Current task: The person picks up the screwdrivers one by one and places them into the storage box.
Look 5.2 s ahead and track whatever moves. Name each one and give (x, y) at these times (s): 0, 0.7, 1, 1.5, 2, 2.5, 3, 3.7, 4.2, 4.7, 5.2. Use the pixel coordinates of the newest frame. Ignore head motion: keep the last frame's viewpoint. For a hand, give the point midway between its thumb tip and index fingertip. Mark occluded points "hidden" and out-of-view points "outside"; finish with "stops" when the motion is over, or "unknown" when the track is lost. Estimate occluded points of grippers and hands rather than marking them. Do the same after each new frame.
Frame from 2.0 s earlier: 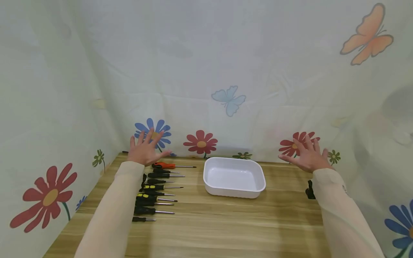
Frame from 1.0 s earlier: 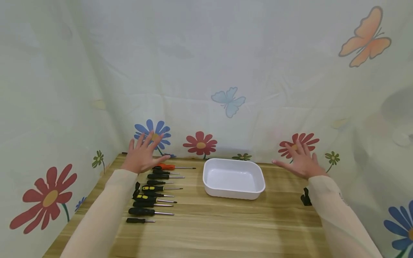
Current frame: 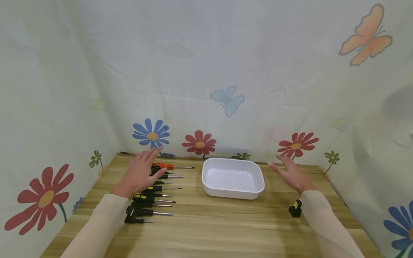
left hand: (161, 158) (157, 175) (156, 180) (151, 191) (142, 199) (137, 205) (133, 209) (133, 214) (133, 217) (132, 218) (132, 220)
right hand: (267, 159) (261, 168) (259, 170) (260, 172) (260, 172) (259, 173) stops

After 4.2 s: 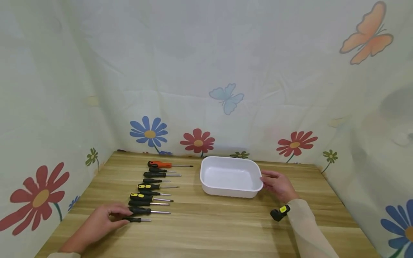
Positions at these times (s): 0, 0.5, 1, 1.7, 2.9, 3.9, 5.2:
small black screwdriver: (135, 220) (135, 219) (135, 220) (137, 219) (157, 191) (177, 175) (201, 164)
left hand: (131, 216) (130, 217) (130, 219) (132, 218) (152, 190) (171, 174) (194, 162)

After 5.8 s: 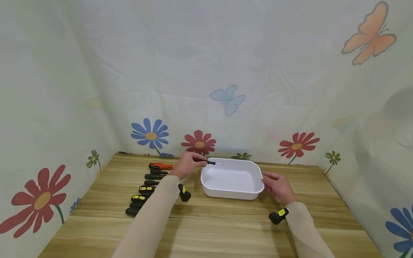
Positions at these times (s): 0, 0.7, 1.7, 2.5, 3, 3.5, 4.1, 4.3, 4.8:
small black screwdriver: (210, 163) (219, 160) (227, 163) (226, 169) (226, 172) (224, 174) stops
left hand: (204, 161) (211, 158) (220, 161) (220, 166) (219, 170) stops

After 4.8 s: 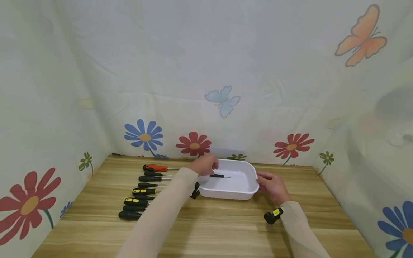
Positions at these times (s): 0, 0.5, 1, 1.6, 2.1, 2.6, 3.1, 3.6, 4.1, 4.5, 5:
left hand: (212, 171) (209, 171) (199, 175) (180, 188) (162, 195) (148, 201) (136, 205) (131, 209) (130, 212) (130, 213) (131, 216)

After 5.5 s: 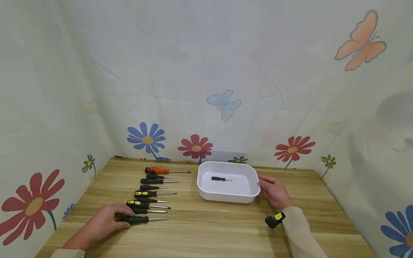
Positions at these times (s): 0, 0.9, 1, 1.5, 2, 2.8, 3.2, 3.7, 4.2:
large black-handled screwdriver: (143, 219) (153, 218) (155, 216) (165, 206) (177, 194) (188, 179) (195, 175) (204, 171) (211, 169)
left hand: (132, 220) (141, 216) (143, 215) (153, 204) (165, 193) (176, 178) (183, 174) (193, 170) (201, 167)

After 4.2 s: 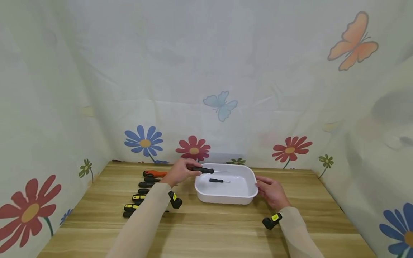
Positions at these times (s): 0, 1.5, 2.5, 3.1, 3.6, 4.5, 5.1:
large black-handled screwdriver: (209, 171) (221, 172) (220, 175) stops
left hand: (199, 169) (212, 170) (210, 173) (209, 173) (208, 174) (198, 173) (187, 181)

